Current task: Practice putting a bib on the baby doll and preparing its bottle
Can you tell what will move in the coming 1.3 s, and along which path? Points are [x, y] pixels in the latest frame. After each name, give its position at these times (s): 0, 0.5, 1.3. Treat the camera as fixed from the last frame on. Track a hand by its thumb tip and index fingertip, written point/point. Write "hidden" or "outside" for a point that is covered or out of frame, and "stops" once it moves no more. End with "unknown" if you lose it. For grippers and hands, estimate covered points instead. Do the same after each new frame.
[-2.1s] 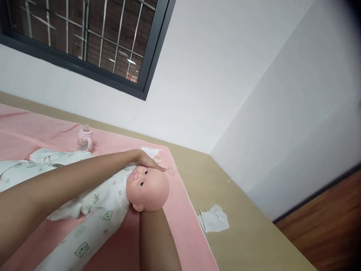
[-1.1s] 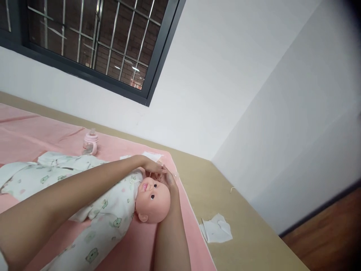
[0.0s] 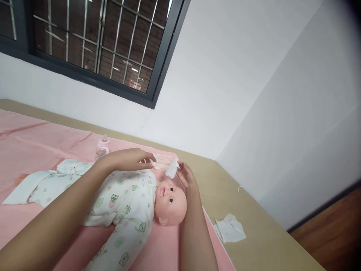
white tissue: [172, 169] [164, 193] [148, 192]
left hand: [152, 165]/[156, 163] [155, 184]/[163, 172] [157, 182]/[148, 178]
right hand: [182, 161]/[180, 163] [171, 161]/[173, 177] [179, 153]/[173, 160]

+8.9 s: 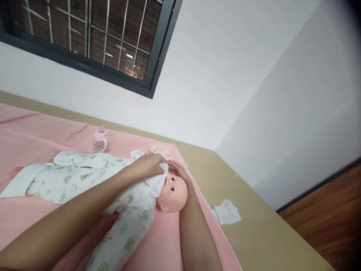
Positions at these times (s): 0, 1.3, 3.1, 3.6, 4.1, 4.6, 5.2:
white tissue: [157, 181] [165, 153] [160, 152] stops
baby bottle with pink handles: [100, 141] [100, 141] hidden hidden hidden [125, 126] [149, 147]
clear bottle cap: [186, 167] [186, 167] hidden [183, 166] [188, 165] [188, 148] [165, 142]
left hand: [160, 170]/[163, 172] [124, 124]/[123, 118] unknown

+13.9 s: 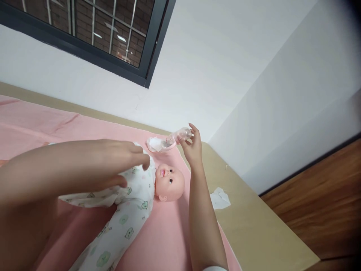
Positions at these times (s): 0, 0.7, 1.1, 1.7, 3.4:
baby bottle with pink handles: [171, 140] [148, 142] [146, 144] [146, 144] [104, 131]
clear bottle cap: [186, 134] [165, 137] [162, 139] [162, 140] [175, 157]
right hand: [179, 138]/[188, 124] [156, 141]/[161, 124] [154, 144]/[157, 126] [155, 142]/[158, 127] [173, 159]/[177, 151]

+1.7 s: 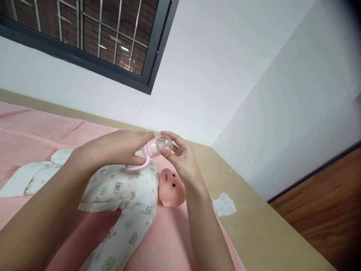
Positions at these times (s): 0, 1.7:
baby bottle with pink handles: [149, 149] [109, 137]
clear bottle cap: [164, 145] [178, 162]
left hand: [137, 157]/[143, 151] [108, 141]/[111, 131]
right hand: [158, 147]/[160, 133] [176, 164]/[180, 156]

